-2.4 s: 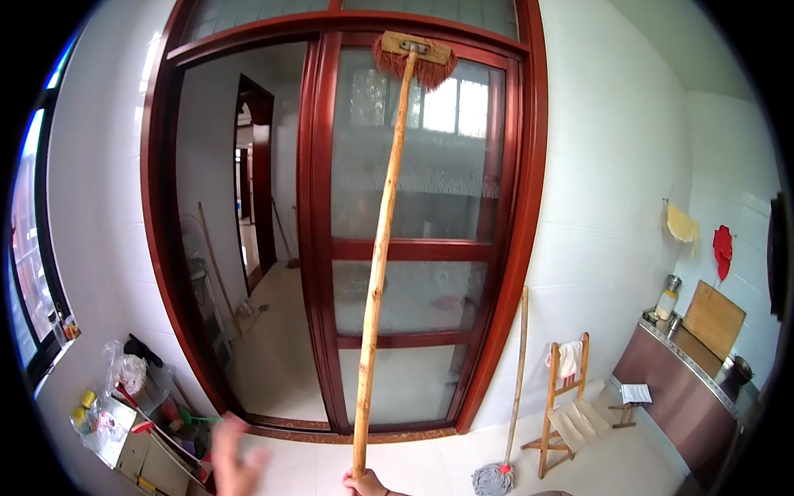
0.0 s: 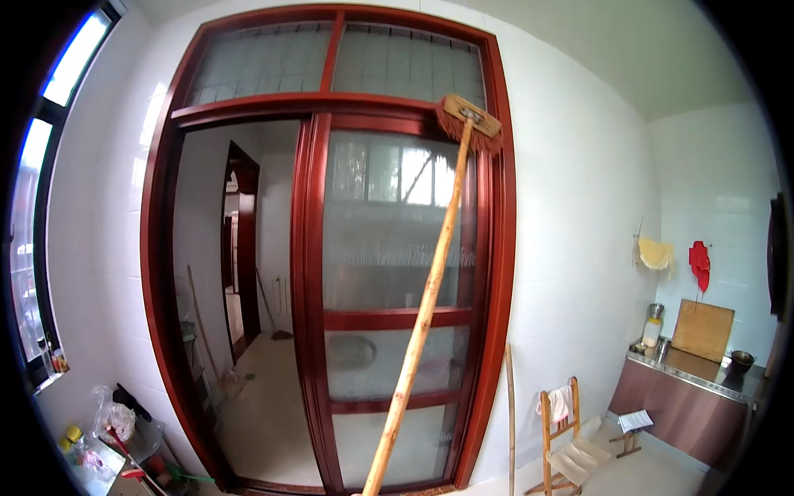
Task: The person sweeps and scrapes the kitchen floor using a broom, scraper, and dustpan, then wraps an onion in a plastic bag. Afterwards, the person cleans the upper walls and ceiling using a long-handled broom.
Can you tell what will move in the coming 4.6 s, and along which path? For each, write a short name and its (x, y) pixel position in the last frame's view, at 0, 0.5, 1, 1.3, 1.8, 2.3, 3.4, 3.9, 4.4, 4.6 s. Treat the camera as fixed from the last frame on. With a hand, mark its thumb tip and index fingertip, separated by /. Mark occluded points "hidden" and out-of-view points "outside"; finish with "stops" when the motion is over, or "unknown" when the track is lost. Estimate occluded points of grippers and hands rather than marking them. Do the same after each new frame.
long wooden-handled broom with red bristles: hidden hidden (468, 193) (454, 171) (394, 149) (253, 149) (449, 161) (401, 140) (218, 141) (174, 154)

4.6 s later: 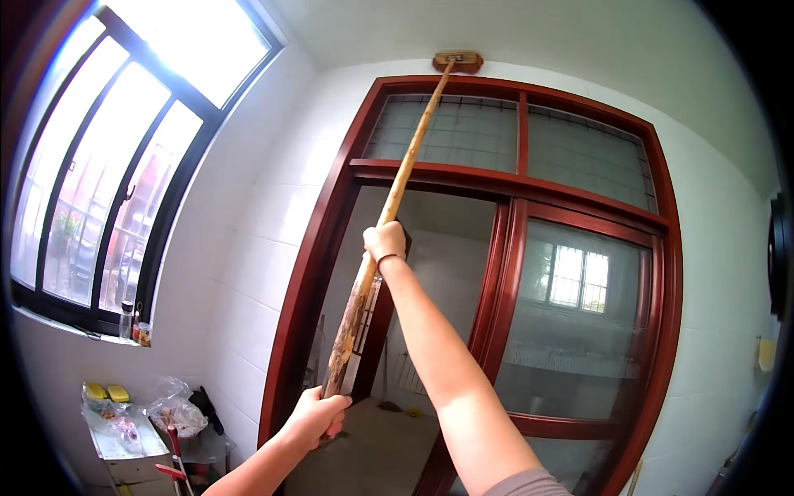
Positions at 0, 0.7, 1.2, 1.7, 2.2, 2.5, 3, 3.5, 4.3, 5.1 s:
long wooden-handled broom with red bristles: (395, 198) (459, 213) (607, 233) (573, 213) (356, 192) (271, 174) (237, 187) (221, 186) (187, 230) (205, 188)
left hand: (349, 398)/(336, 406) (415, 477)/(408, 486) (516, 465)/(505, 472) (462, 414)/(449, 416) (272, 384)/(264, 384) (215, 344)/(203, 344) (169, 357)/(158, 357) (164, 312)/(156, 313) (144, 377)/(138, 380) (173, 278)/(164, 279)
right hand: (372, 235)/(376, 236) (418, 288)/(420, 288) (548, 291)/(559, 290) (515, 264)/(518, 267) (329, 241)/(347, 241) (264, 218)/(273, 225) (227, 238)/(234, 246) (214, 215)/(225, 217) (161, 290)/(174, 291) (193, 208)/(196, 213)

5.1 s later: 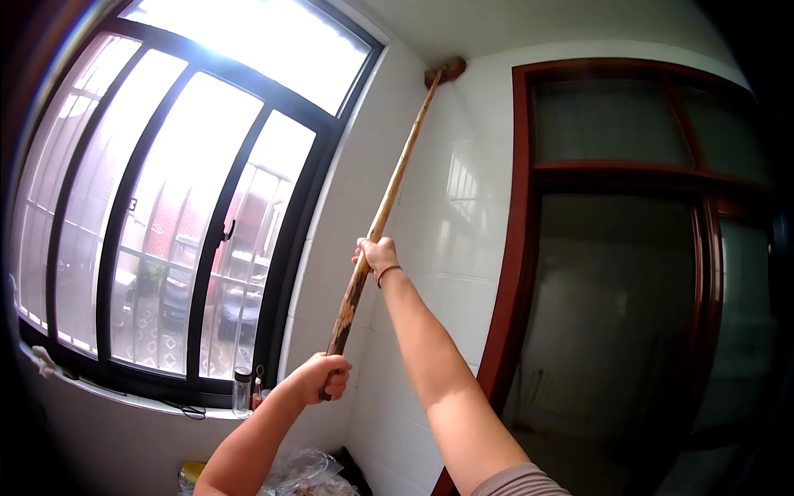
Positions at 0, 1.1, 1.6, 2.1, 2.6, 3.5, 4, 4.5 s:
long wooden-handled broom with red bristles: (385, 208) hidden (375, 203) (341, 199) (324, 217) (289, 256) (333, 259) (390, 261)

